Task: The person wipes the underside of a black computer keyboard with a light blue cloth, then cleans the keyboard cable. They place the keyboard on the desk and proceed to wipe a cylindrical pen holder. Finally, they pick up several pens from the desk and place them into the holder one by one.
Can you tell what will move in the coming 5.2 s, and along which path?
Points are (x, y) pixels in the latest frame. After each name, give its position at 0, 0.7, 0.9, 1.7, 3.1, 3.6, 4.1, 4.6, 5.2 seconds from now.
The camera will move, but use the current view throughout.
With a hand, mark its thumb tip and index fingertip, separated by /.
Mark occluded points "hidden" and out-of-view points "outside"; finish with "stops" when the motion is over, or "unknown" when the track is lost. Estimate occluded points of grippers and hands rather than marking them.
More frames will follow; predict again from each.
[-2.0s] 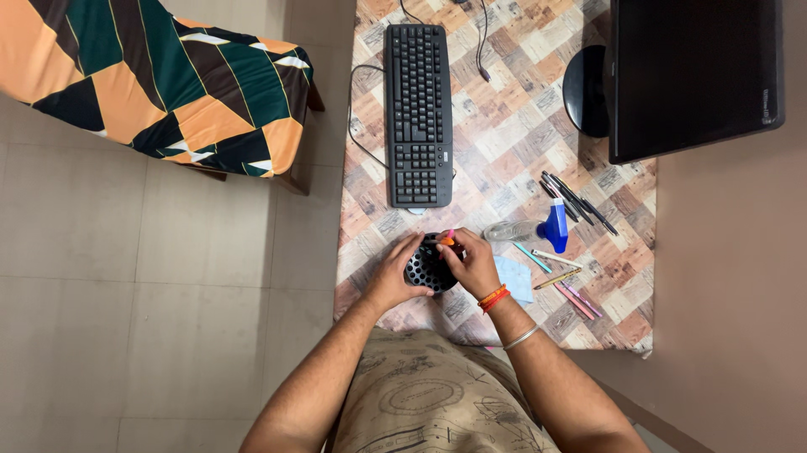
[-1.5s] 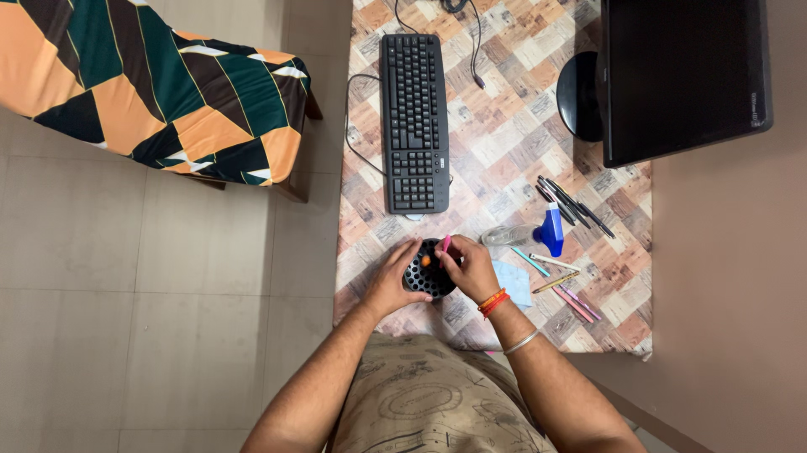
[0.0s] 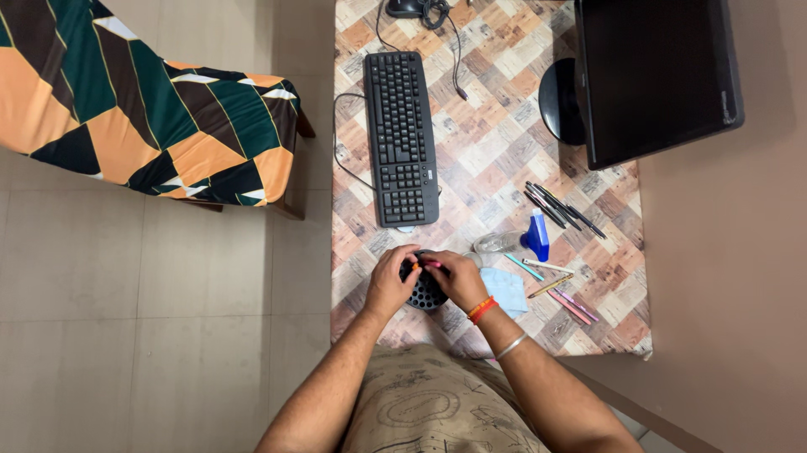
gold-brown pen: (549, 286) (549, 286) (549, 286) (533, 301) (443, 277) (426, 275) (428, 272) hidden hidden
left hand: (419, 270)/(417, 246) (477, 301)/(485, 292) (506, 312)/(517, 288) (533, 310)/(540, 282) (440, 292)/(442, 269) (410, 291)/(421, 272) (413, 293)/(423, 271) (441, 308)/(447, 294) (514, 294)/(501, 263)
right hand: (429, 267)/(424, 253) (487, 289)/(488, 277) (517, 292)/(521, 280) (554, 303)/(549, 295) (451, 282)/(453, 274) (434, 283)/(434, 273) (433, 278)/(432, 268) (454, 287)/(454, 276) (540, 283)/(551, 260)

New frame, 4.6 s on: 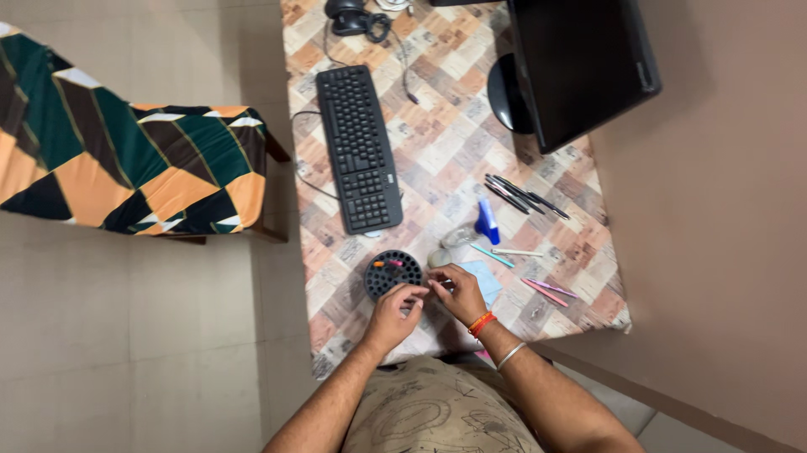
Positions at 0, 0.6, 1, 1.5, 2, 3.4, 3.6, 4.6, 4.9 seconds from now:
white pen: (517, 252) (517, 252) (513, 256) (503, 265) (451, 271) (393, 283) stops
left hand: (420, 303)/(424, 289) (494, 285)/(479, 258) (504, 281)/(489, 253) (490, 283)/(495, 262) (435, 300)/(442, 272) (381, 298)/(390, 273) (385, 294)/(393, 274) (481, 273)/(471, 261) (481, 281)/(474, 259)
right hand: (432, 282)/(431, 272) (517, 271)/(524, 248) (529, 268)/(523, 257) (505, 277)/(503, 262) (452, 286)/(449, 271) (401, 292)/(396, 275) (413, 293)/(408, 275) (493, 272)/(493, 250) (490, 274)/(491, 255)

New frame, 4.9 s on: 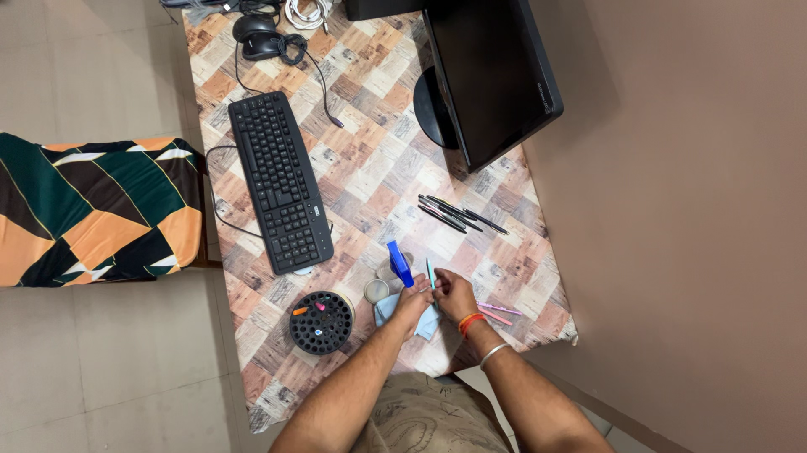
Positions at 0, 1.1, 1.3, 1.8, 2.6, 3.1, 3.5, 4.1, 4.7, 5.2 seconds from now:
black cylindrical pen holder: (320, 322) (325, 323) (328, 316) (331, 311) (379, 322) (457, 290) (460, 262) stops
orange pen: (300, 311) (300, 311) (300, 311) (303, 303) (359, 313) (449, 277) (448, 247) stops
bright pink marker: (320, 306) (320, 306) (320, 306) (319, 299) (374, 305) (460, 272) (458, 246) stops
white pen: (318, 332) (318, 332) (318, 332) (314, 325) (376, 335) (477, 297) hidden hidden hidden hidden
teal pen: (431, 274) (348, 314) (343, 315) (347, 309) (393, 326) (474, 297) (474, 266) stops
purple-pink patterned pen: (501, 308) (501, 308) (501, 308) (501, 308) (501, 308) (490, 304) (480, 300) (491, 295) (483, 275) (480, 279)
left hand: (430, 298)/(424, 275) (338, 353)/(296, 303) (342, 345)/(307, 287) (339, 341)/(308, 283) (391, 355)/(354, 290) (464, 326)/(438, 259) (468, 294)/(437, 236) stops
right hand: (437, 291)/(437, 271) (348, 319)/(345, 310) (343, 319)/(342, 310) (346, 316)/(347, 306) (413, 327)/(413, 312) (479, 297)/(483, 282) (489, 300)/(489, 287) (494, 300)/(489, 289) (483, 276)/(483, 265) (490, 290)/(491, 268)

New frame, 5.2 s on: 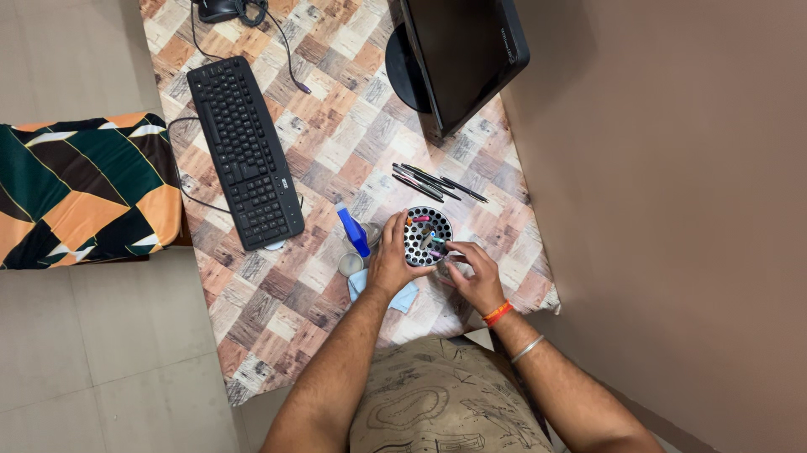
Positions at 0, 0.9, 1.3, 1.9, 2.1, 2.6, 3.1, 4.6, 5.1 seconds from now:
black cylindrical pen holder: (425, 237) (420, 238) (428, 238) (432, 248) (428, 247) (415, 250) (410, 254) (384, 292) (346, 300)
orange pen: (409, 221) (406, 225) (410, 230) (413, 249) (407, 247) (403, 263) (397, 267) (381, 302) (342, 308)
bright pink marker: (421, 219) (417, 220) (419, 224) (420, 239) (414, 237) (399, 249) (393, 253) (372, 290) (333, 299)
teal pen: (438, 239) (434, 241) (444, 234) (447, 240) (442, 237) (422, 236) (417, 241) hidden hidden
purple-pink patterned pen: (438, 253) (434, 253) (446, 248) (454, 251) (450, 248) (434, 242) (428, 245) (412, 272) (376, 278)
light pink pen: hidden (474, 249) (463, 269) (467, 266) (455, 282) (442, 275) (422, 266) hidden hidden
left hand: (431, 271)/(402, 207) (434, 272)/(396, 211) (424, 273)/(399, 220) (418, 283)/(417, 221) (415, 279)/(419, 216) (402, 282)/(397, 231) (402, 287)/(400, 230) (366, 333)/(364, 266) (324, 342)/(325, 274)
right hand: (448, 263)/(449, 241) (478, 260)/(477, 239) (468, 273)/(469, 259) (454, 284)/(463, 266) (451, 287)/(454, 274) (447, 281)/(442, 270) (429, 277)/(429, 261) (406, 318)/(422, 294) (382, 303)/(382, 290)

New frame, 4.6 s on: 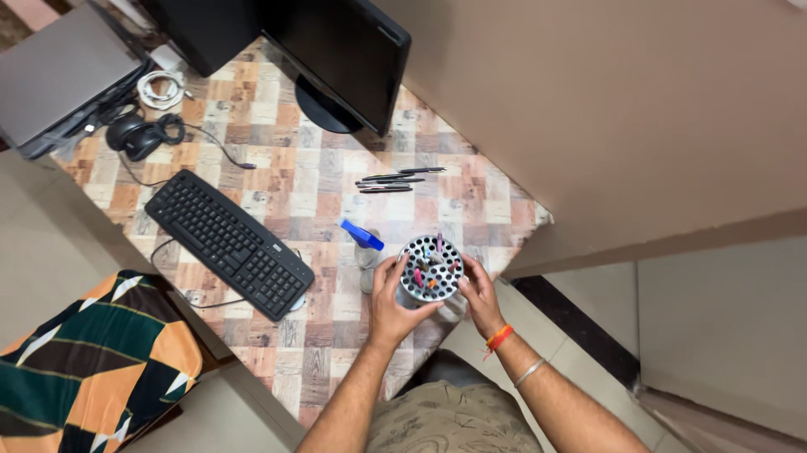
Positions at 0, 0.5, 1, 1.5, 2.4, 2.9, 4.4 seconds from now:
black cylindrical pen holder: (430, 268) (404, 295) (361, 316) (338, 320) (331, 324) (335, 314) (334, 302)
orange pen: (431, 283) (401, 311) (365, 331) (337, 335) (339, 328) stops
bright pink marker: (419, 277) (391, 307) (353, 322) (327, 325) (328, 318) stops
purple-pink patterned pen: (440, 244) (415, 270) (384, 291) (380, 300) (374, 315) stops
clear spray bottle with blue nozzle: (364, 243) (364, 243) (364, 243) (364, 243) (372, 236) (373, 235) (407, 239)
left hand: (438, 304)/(404, 253) (410, 334)/(378, 280) (356, 357)/(334, 303) (336, 357)/(305, 297) (332, 361)/(312, 296) (337, 350)/(313, 287) (342, 336)/(307, 278)
right hand: (459, 279)/(459, 255) (433, 282)/(425, 274) (395, 313)/(391, 299) (364, 329)/(367, 302) (360, 263)/(402, 238) (368, 248)/(386, 231) (359, 237)/(371, 211)

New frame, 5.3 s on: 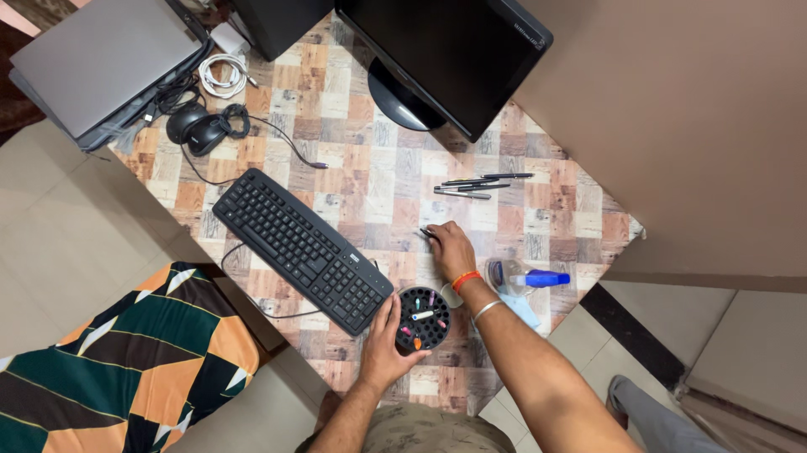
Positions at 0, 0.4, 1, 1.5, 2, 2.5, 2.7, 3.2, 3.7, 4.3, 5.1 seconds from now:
black cylindrical pen holder: (421, 318) (419, 324) (412, 331) (413, 330) (413, 332) (414, 334) (413, 335) (414, 337) (415, 331) (411, 338) (410, 347)
black pen: (429, 234) (425, 280) (429, 349) (419, 356) hidden hidden hidden hidden hidden hidden hidden
silver and black pen: (463, 194) (463, 194) (463, 194) (463, 194) (463, 194) (463, 194) (463, 194) (425, 234) (424, 279) (435, 310) (425, 336)
left hand: (428, 356)/(394, 293) (426, 361)/(390, 298) (419, 366)/(385, 306) (418, 367)/(386, 306) (422, 369)/(383, 310) (422, 370)/(386, 308) (421, 372)/(386, 308) (421, 375)/(389, 310) (420, 367)/(391, 303) (406, 374)/(391, 312) (417, 385)/(389, 313)
right hand: (432, 240)/(429, 228) (430, 271)/(434, 261) (436, 346)/(442, 332) (426, 359)/(424, 349) (439, 330)/(442, 316) (444, 244)/(456, 210) (445, 225)/(458, 189) (439, 239)/(433, 229) (431, 274)/(427, 259) (435, 312)/(430, 305) (417, 335)/(413, 323)

